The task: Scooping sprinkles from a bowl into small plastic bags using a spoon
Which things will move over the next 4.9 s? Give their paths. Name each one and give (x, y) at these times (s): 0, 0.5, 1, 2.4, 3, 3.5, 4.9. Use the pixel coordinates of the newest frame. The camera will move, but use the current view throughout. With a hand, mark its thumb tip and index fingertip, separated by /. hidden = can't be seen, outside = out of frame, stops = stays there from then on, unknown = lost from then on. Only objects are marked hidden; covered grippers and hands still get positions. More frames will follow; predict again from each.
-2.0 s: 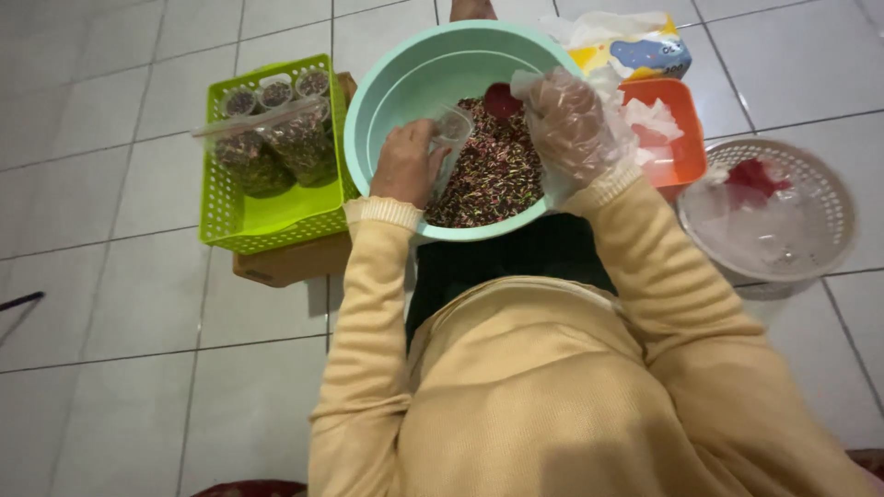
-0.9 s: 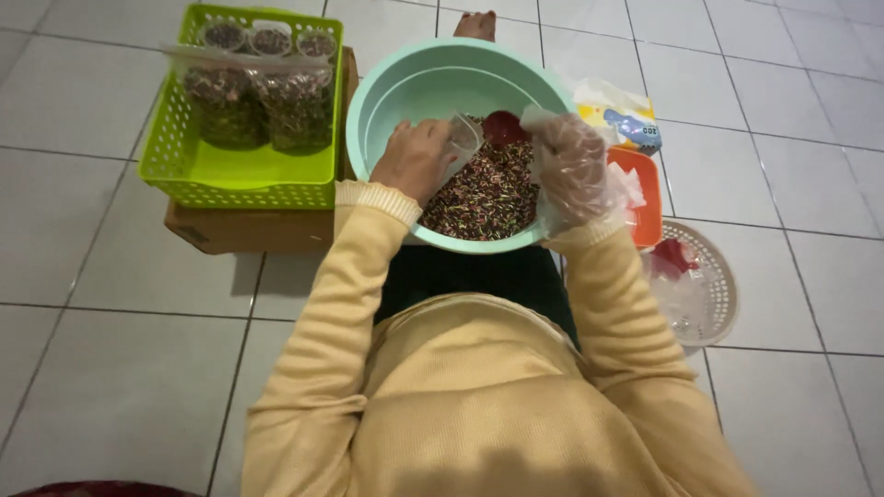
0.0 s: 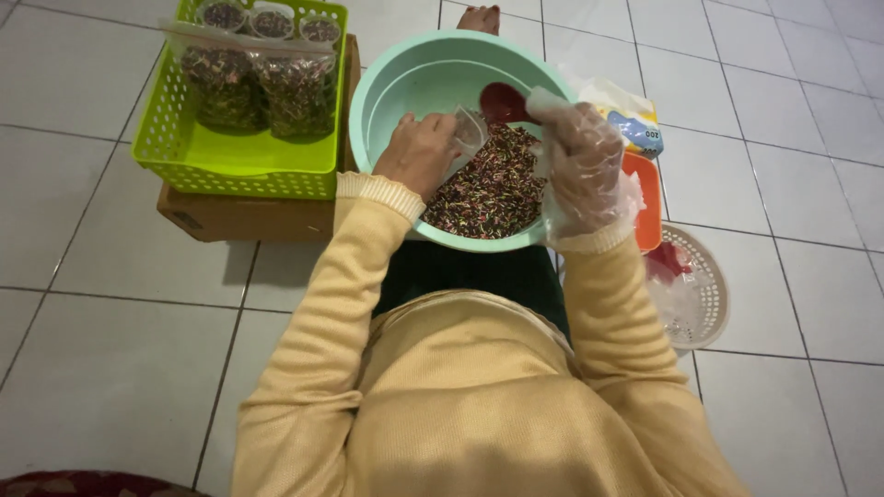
dark red plastic spoon: (503, 104) (503, 148) (493, 108) (513, 126) (522, 124) (524, 119) (523, 134)
left hand: (460, 152)/(451, 132) (459, 154)/(455, 125) (461, 153)/(453, 126) (446, 154)/(442, 137) (444, 157)/(440, 141) (447, 158)/(442, 141) (441, 149)/(448, 131)
right hand: (551, 113)/(542, 116) (540, 139)/(525, 144) (553, 117)/(528, 105) (549, 133)/(531, 122) (559, 124)/(544, 119) (561, 129)/(545, 119) (562, 140)/(549, 130)

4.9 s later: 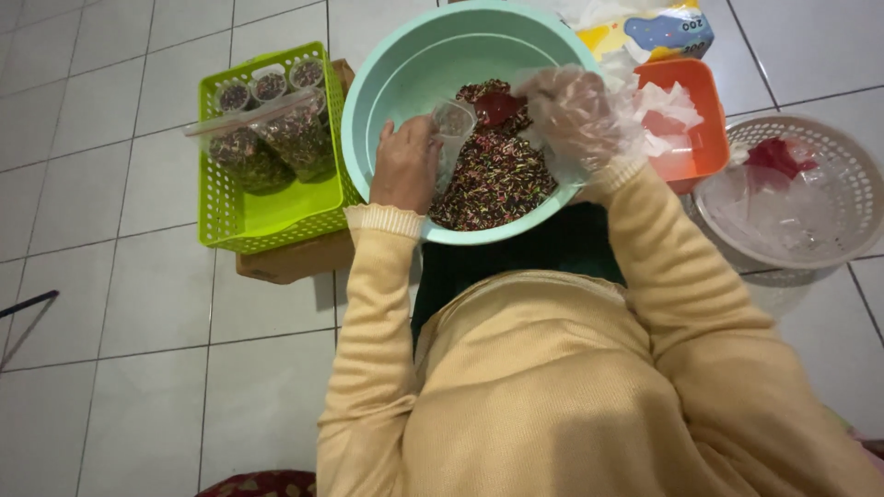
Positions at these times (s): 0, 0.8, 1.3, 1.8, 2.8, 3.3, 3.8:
dark red plastic spoon: (496, 108) (498, 127) (490, 90) (540, 109) (512, 115) (493, 76) (521, 115)
left hand: (436, 145)/(434, 127) (447, 137)/(443, 128) (460, 131)/(449, 120) (452, 133)/(447, 104) (443, 139)/(443, 129) stops
right hand: (540, 97)/(522, 92) (535, 112)/(522, 116) (542, 82)/(519, 75) (556, 82)/(552, 95) (545, 103)/(524, 103) (554, 76)/(528, 73) (572, 112)/(545, 113)

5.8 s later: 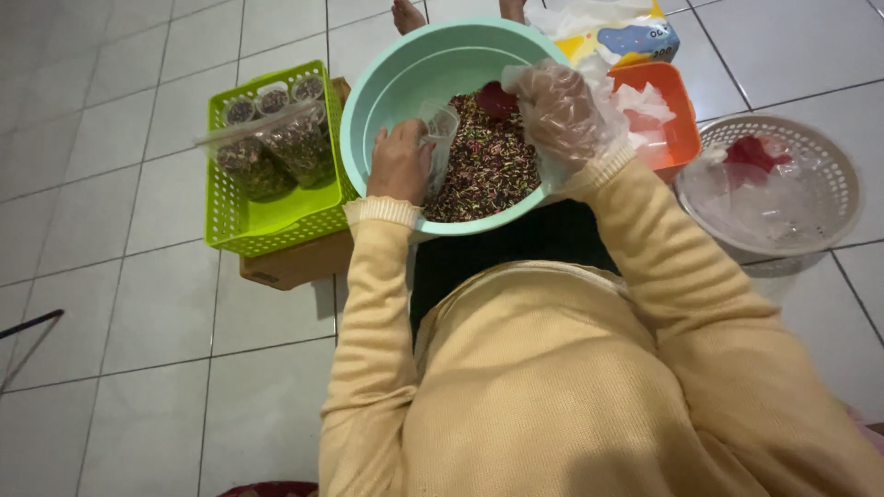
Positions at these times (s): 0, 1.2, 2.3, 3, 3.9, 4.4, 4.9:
dark red plastic spoon: (496, 101) (496, 100) (474, 114) (457, 125) (442, 101) (477, 133) (438, 109)
left hand: (432, 143)/(426, 138) (432, 146)/(428, 140) (453, 142)/(440, 133) (439, 145)/(436, 133) (436, 148)/(434, 127) (434, 147)/(434, 131) (429, 146)/(434, 127)
right hand: (524, 83)/(506, 83) (524, 84)/(507, 84) (511, 83)/(497, 86) (491, 116)/(469, 121) (493, 90)/(471, 93) (518, 108)/(494, 117) (499, 91)/(479, 98)

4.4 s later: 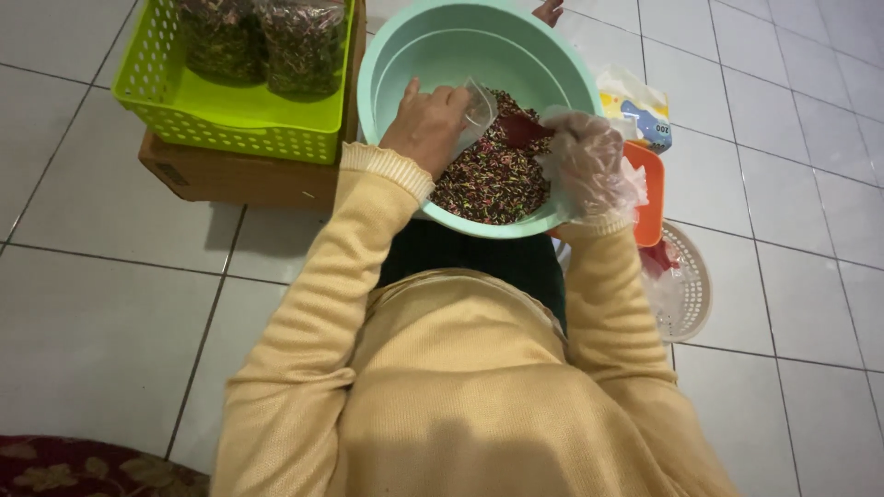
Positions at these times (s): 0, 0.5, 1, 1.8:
dark red plastic spoon: (519, 130) (513, 87) (514, 122) (513, 83)
right hand: (570, 128)/(544, 124) (579, 104)/(563, 101) (567, 113)/(547, 108) (580, 99)/(557, 96)

